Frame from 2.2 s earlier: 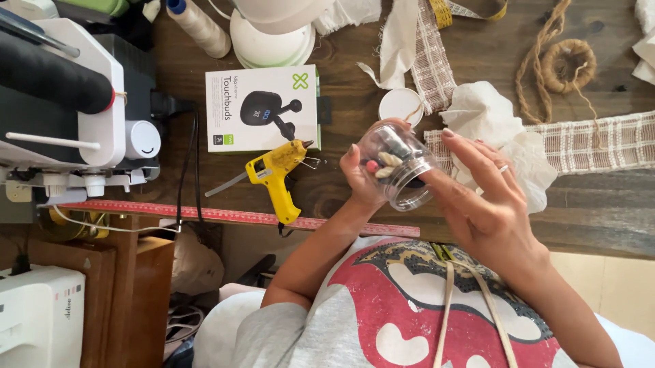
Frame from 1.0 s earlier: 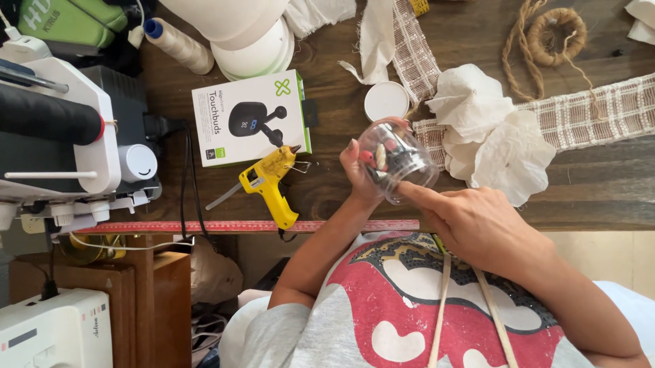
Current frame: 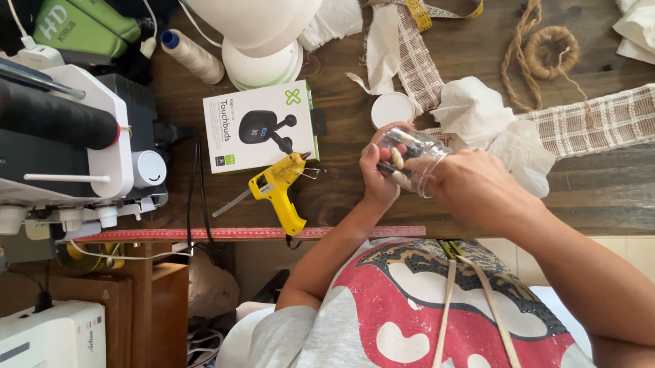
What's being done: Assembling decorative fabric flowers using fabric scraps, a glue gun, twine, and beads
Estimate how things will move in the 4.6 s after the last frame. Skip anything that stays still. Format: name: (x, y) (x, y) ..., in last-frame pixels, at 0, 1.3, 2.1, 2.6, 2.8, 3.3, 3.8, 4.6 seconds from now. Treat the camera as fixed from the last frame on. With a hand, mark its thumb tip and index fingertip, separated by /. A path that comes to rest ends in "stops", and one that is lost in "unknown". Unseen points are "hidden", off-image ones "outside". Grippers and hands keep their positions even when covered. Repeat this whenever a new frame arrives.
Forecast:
clear plastic jar of beads: (411, 160) (400, 159) (395, 136) (383, 131) stops
small black oval bead: hidden (402, 188) (478, 174) (525, 166) (560, 143) (598, 117) (613, 125) (644, 140)
short piece of jute twine: hidden hidden (379, 166) (485, 174) (529, 166) hidden hidden outside
left hand: (374, 144)/(406, 124) (363, 135)/(403, 122) (390, 172)/(385, 175) (482, 180)/(480, 174) (527, 171)/(523, 170) (599, 183)/(594, 181) (545, 139)/(550, 136) (623, 147)/(629, 138)
right hand: (430, 176)/(424, 178) (413, 196)/(405, 192) (412, 143)/(416, 139) (527, 172)/(520, 176) (557, 153)/(560, 148) (614, 168)/(611, 168) outside outside

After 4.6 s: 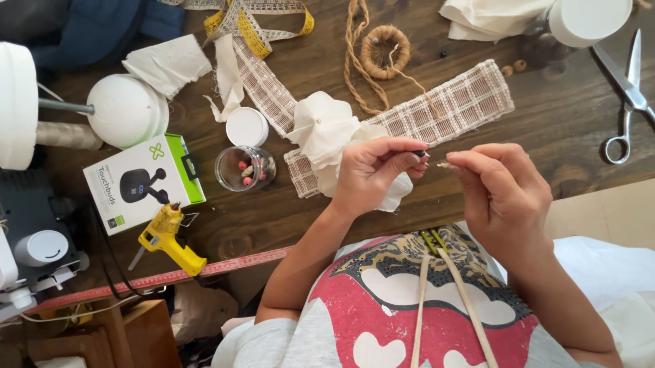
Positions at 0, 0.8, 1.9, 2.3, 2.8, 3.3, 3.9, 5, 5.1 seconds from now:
small black oval bead: (421, 153) (423, 155) (425, 159) (429, 166) (433, 168) (435, 178) (442, 187) (452, 195) (452, 193)
short piece of jute twine: (443, 165) (435, 159) (434, 161) (440, 159) (442, 164) hidden hidden hidden (473, 218)
left hand: (416, 158)/(423, 147) (411, 150)/(425, 148) (414, 158)/(429, 155) (422, 165)/(434, 157) (429, 173)/(435, 159) (432, 183)/(438, 168) (442, 196)/(436, 182) (449, 196)/(449, 189) (448, 194)/(448, 189)
right hand: (460, 161)/(453, 156) (445, 161)/(447, 157) (443, 162)/(446, 161) (445, 165)/(449, 164) (449, 166)/(445, 159) (457, 171)/(448, 178) (454, 184)/(453, 182) (461, 191)/(463, 191) (459, 193)/(460, 188)

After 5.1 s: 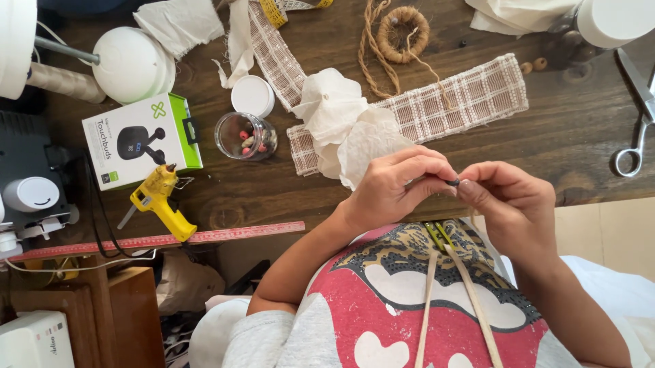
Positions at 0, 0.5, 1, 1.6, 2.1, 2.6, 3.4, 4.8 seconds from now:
small black oval bead: (453, 182) (454, 180) (455, 187) (450, 179) (449, 170) (460, 170) (446, 168) (426, 146)
short piece of jute twine: (472, 213) (480, 216) (477, 214) (473, 212) (456, 189) (440, 165) (457, 168) (452, 164)
left hand: (449, 182)/(450, 177) (450, 188)/(450, 174) (455, 199)/(453, 182) (441, 184)/(448, 170) (437, 171)/(432, 172) (412, 164)/(419, 162) (437, 168)/(441, 161) (405, 117)/(419, 128)
right hand: (461, 185)/(462, 180) (464, 184)/(472, 175) (469, 183)/(467, 185) (458, 181)/(454, 179) (457, 173)/(455, 167) (466, 170)/(465, 165) (462, 176)/(469, 161) (461, 198)/(478, 154)

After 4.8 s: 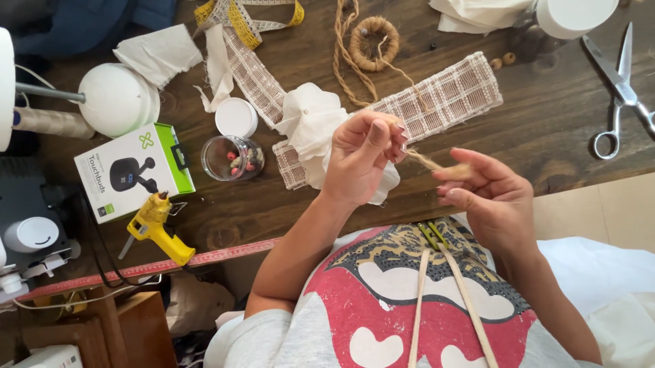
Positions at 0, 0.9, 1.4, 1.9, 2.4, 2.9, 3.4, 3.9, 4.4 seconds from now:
small black oval bead: (403, 149) (405, 165) (406, 168) (406, 171) (407, 173) (419, 167) (430, 174) (454, 174) (461, 160)
short piece of jute twine: (430, 165) (440, 167) (425, 184) (410, 178) (432, 164) (450, 158) (425, 174) (456, 174) (455, 162)
left hand: (379, 124)/(395, 133) (374, 148)/(381, 163) (405, 150)/(417, 127) (414, 163)/(406, 103) (423, 183)/(425, 148) (412, 168)/(423, 161) (421, 177)/(421, 175) (410, 184)/(415, 182) (387, 184)/(388, 185)
right hand: (446, 195)/(458, 151) (481, 164)/(501, 157) (448, 184)/(470, 181) (449, 172)/(437, 156) (455, 151)/(445, 149) (483, 142)/(478, 141) (446, 173)/(434, 174) (497, 166)/(495, 164) (492, 150)/(488, 152)

